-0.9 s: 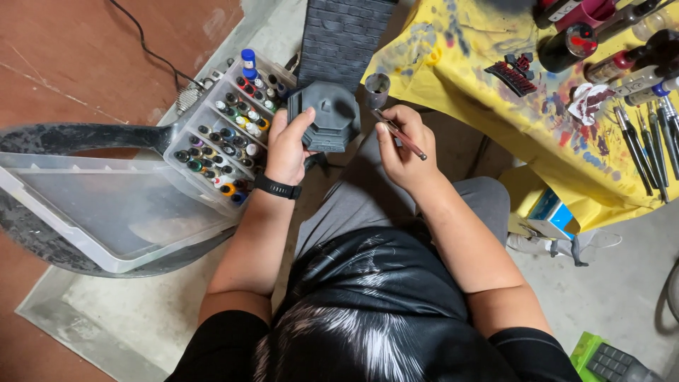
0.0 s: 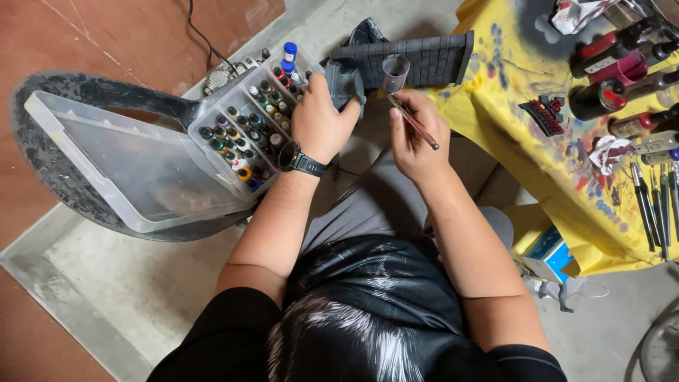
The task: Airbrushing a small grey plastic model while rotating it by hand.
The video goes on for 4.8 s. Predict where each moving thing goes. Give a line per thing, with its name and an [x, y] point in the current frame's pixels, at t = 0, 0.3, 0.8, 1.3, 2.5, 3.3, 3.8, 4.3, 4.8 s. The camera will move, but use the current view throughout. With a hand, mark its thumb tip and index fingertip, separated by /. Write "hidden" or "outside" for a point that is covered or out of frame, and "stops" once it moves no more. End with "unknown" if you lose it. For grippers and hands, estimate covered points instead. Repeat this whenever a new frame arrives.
grey brick-wall model with pedestal: [382, 66] [378, 61] [376, 63] [379, 64] [353, 57] [365, 58] [366, 56] [368, 57] [369, 61]
airbrush with red handle and paint cup: [403, 107] [408, 103] [399, 99] [408, 98] [424, 112] [397, 118] [385, 122] [392, 122] [431, 113]
left hand: [354, 101]/[327, 90] [351, 102]/[323, 88] [352, 102]/[323, 88] [351, 104]/[321, 85] [327, 92]/[318, 102] [361, 105]/[349, 110] [366, 107]/[353, 110] stops
right hand: [397, 108]/[399, 96] [401, 105]/[404, 91] [392, 99]/[395, 88] [400, 97]/[407, 88] [416, 111]/[423, 98] [391, 120]/[397, 103] [379, 122]/[386, 111] [386, 122]/[394, 110] [422, 113]/[427, 101]

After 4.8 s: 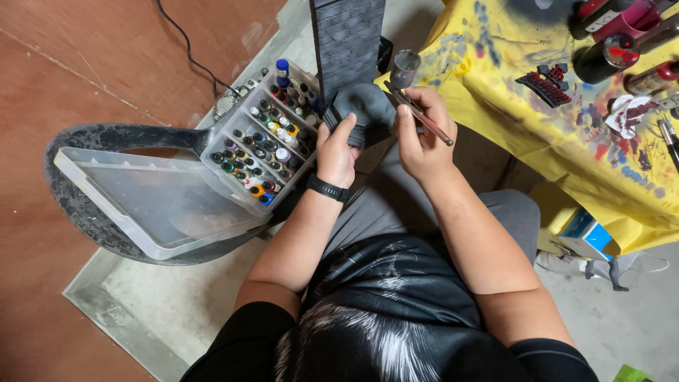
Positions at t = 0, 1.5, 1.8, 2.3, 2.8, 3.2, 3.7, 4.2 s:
airbrush with red handle and paint cup: [414, 105] [384, 116] [384, 117] [415, 103] [425, 100] [427, 99] [425, 101] [412, 106]
right hand: [405, 106]/[408, 93] [378, 116]/[382, 108] [377, 118]/[382, 109] [407, 102]/[412, 86] [416, 98]/[421, 88] [418, 98]/[424, 89] [416, 101]/[421, 87] [404, 104]/[409, 96]

